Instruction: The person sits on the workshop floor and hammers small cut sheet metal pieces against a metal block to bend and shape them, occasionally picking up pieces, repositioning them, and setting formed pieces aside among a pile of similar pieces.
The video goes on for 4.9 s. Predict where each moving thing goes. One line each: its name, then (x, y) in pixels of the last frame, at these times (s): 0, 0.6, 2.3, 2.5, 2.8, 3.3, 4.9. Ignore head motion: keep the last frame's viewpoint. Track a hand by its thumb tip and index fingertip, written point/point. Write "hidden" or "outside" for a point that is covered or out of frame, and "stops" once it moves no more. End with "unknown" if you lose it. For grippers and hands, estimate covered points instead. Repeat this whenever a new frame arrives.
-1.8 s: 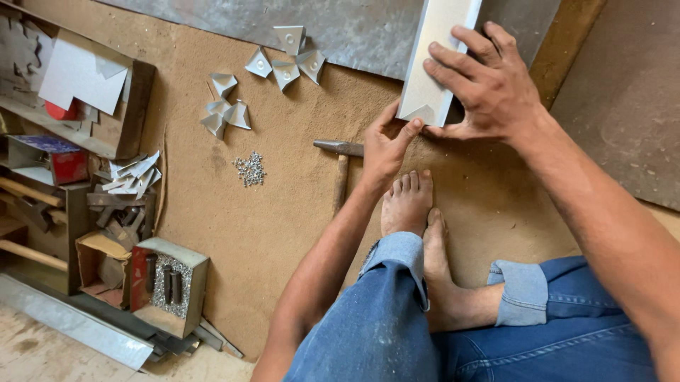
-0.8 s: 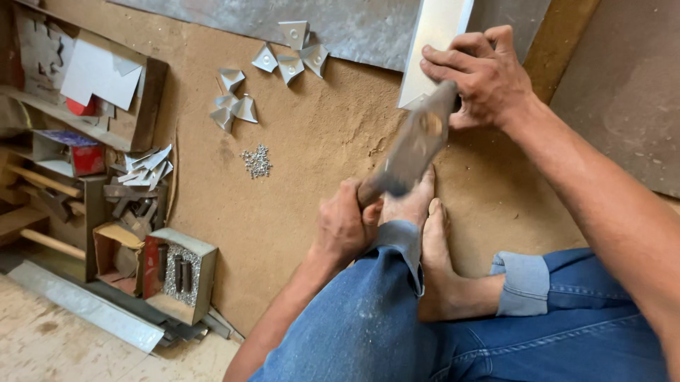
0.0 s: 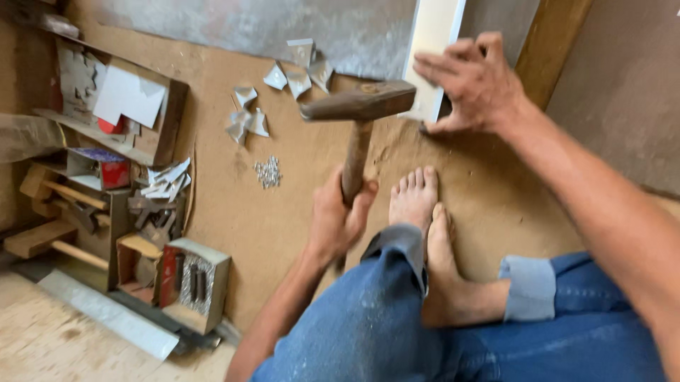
hammer with wooden handle: (359, 143) (316, 179) (328, 212) (327, 213) (330, 218) (336, 212) (341, 189)
long folded sheet metal channel: (433, 48) (432, 67) hidden outside outside outside hidden
left hand: (361, 184)/(351, 180) (360, 169)/(354, 171) (331, 227)/(329, 234) (334, 226)/(331, 231) (338, 235)/(332, 238) (343, 229)/(340, 238) (284, 143)/(271, 139)

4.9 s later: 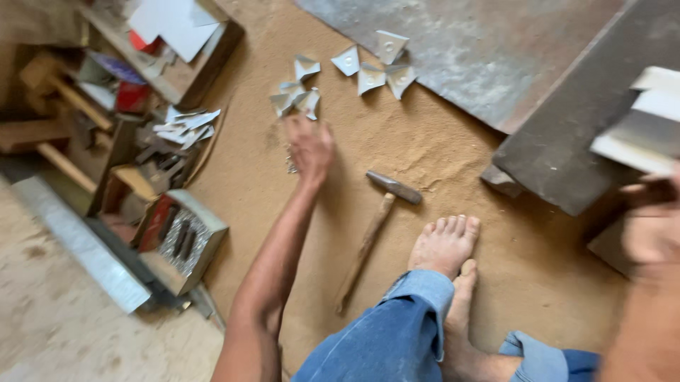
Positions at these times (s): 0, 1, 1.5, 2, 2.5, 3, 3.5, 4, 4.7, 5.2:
hammer with wooden handle: (379, 218) (379, 218) (379, 218) (379, 218) (379, 218) (379, 218) (389, 204) (413, 94) (387, 204) (387, 204)
long folded sheet metal channel: hidden outside outside outside (653, 179) (658, 180) (661, 161) (651, 155) outside outside
small metal corner cap: (309, 104) (496, 235) (501, 231) (468, 184) (483, 115) (491, 116) (496, 88) (499, 90) hidden hidden
left hand: (326, 127)/(313, 117) (485, 259)/(495, 214) (483, 251)/(503, 217) (465, 205)/(474, 161) (472, 133)/(490, 92) (467, 132)/(478, 107) (386, 219)/(383, 210) (422, 123)/(418, 112) (311, 160)/(298, 150) (309, 162)/(309, 157)

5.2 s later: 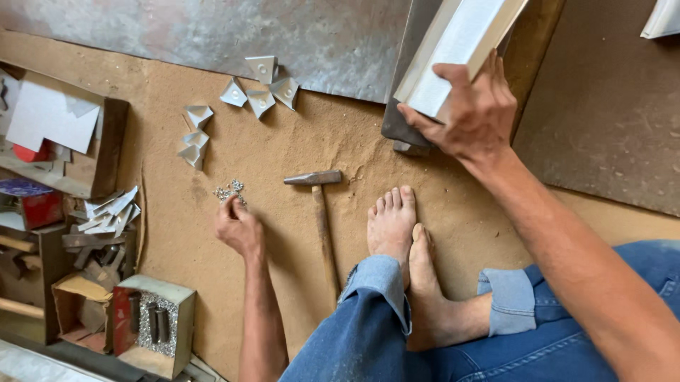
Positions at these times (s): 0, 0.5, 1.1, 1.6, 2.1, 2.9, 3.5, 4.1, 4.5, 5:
hammer with wooden handle: (321, 210) (321, 210) (308, 218) (392, 183) (387, 173) (403, 197) (314, 194) stops
long folded sheet metal channel: (464, 51) (517, 93) (487, 99) (476, 98) (470, 91) (462, 95) (422, 87) (444, 75) stops
left hand: (241, 200)/(240, 194) (456, 149)/(447, 144) (314, 245)/(307, 246) (371, 226)/(349, 216) (363, 213)/(347, 200) (388, 207)/(371, 201) (261, 208)/(252, 204) (244, 185)/(239, 181) (344, 169)/(342, 164) (428, 136)/(398, 103)
right hand: (406, 106)/(446, 67) (467, 159)/(511, 120) (425, 156)/(466, 123) (426, 142)/(453, 121) (424, 136)/(449, 116) (426, 151)/(440, 99) (418, 135)/(434, 89) (441, 166)/(479, 118) (477, 149)/(514, 106) (504, 92)/(528, 58)

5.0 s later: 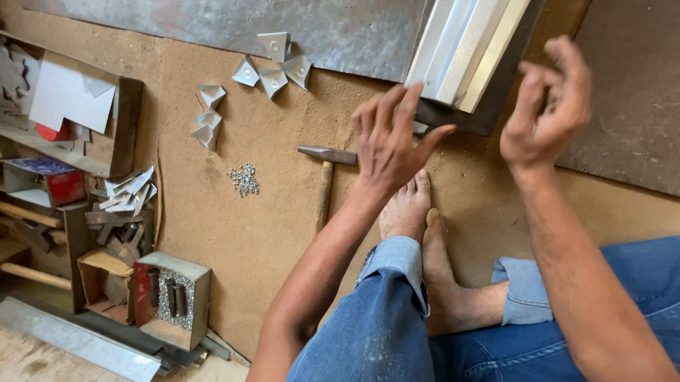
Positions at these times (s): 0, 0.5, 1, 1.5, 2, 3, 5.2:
hammer with wooden handle: (326, 180) (326, 180) (326, 180) (325, 180) (385, 169) (363, 135) (302, 189)
long folded sheet metal channel: (467, 51) (410, 62) (430, 60) (433, 51) (415, 75) (426, 49) hidden
small metal corner cap: hidden (390, 116) (415, 115) (412, 111) hidden hidden hidden
small metal corner cap: (272, 82) (272, 82) (272, 82) (272, 82) (272, 82) (272, 82) (277, 98)
left hand: (446, 119)/(416, 83) (394, 125)/(378, 92) (409, 121)/(405, 100) (338, 193)/(313, 184) (371, 198)/(355, 189) (362, 166)/(355, 152) (288, 106)/(287, 103)
right hand: (533, 71)/(563, 32) (465, 3)/(456, 38) (422, 96)/(453, 14) (417, 131)/(417, 66) (431, 118)/(424, 67) (419, 126)/(412, 64) unknown

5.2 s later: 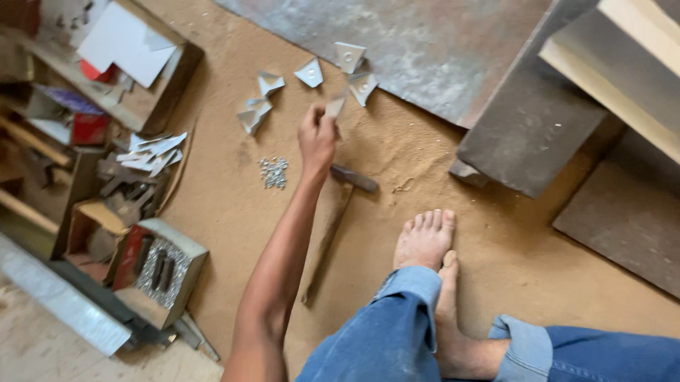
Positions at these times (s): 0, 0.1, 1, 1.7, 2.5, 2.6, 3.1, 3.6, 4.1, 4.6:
hammer with wooden handle: (341, 207) (341, 207) (341, 207) (341, 207) (361, 129) (381, 86) (387, 107) (361, 205) stops
long folded sheet metal channel: (627, 69) (627, 69) (627, 69) (612, 144) (594, 123) (587, 122) (598, 119) (557, 71) (590, 124) (584, 154)
small metal corner cap: (335, 106) (387, 159) (484, 150) (469, 102) (462, 64) (463, 64) (464, 72) hidden hidden hidden
left hand: (337, 115)/(337, 112) (366, 154)/(375, 154) (473, 173)/(481, 129) (455, 117)/(467, 77) (361, 164)/(355, 147) (378, 126)/(370, 105) (388, 137)/(385, 120) (278, 172)/(271, 167) (300, 183)/(299, 179) (499, 194)/(496, 174)

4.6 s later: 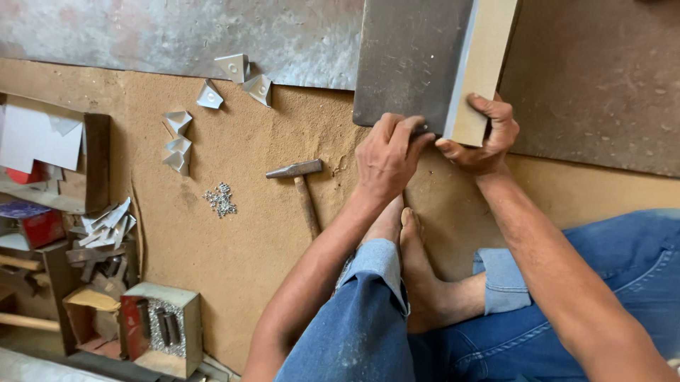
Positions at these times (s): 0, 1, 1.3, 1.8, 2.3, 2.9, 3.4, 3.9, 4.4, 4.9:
hammer with wooden handle: (303, 194) (368, 189) (293, 197) (355, 161) (355, 132) (350, 134) (357, 105) (352, 126) (303, 175) (296, 213)
long folded sheet metal channel: (483, 69) (446, 73) (423, 44) (407, 33) (408, 33) (404, 34) (408, 27) (404, 34) (405, 29) (491, 71)
left hand: (424, 139)/(412, 121) (356, 226)/(343, 208) (301, 230)/(296, 236) (336, 165)/(318, 169) (337, 102)/(317, 121) (346, 154)/(323, 146) (350, 135)/(319, 134) (340, 112)/(314, 115) (311, 193)/(305, 201) (313, 229)/(310, 235)
right hand: (438, 145)/(476, 99) (399, 141)/(427, 100) (390, 109)/(411, 55) (389, 97)/(405, 28) (388, 93)/(410, 36) (389, 80)/(413, 19) (390, 88)/(409, 28) (390, 84)/(409, 26) (379, 85)/(404, 32) (452, 132)/(489, 86)

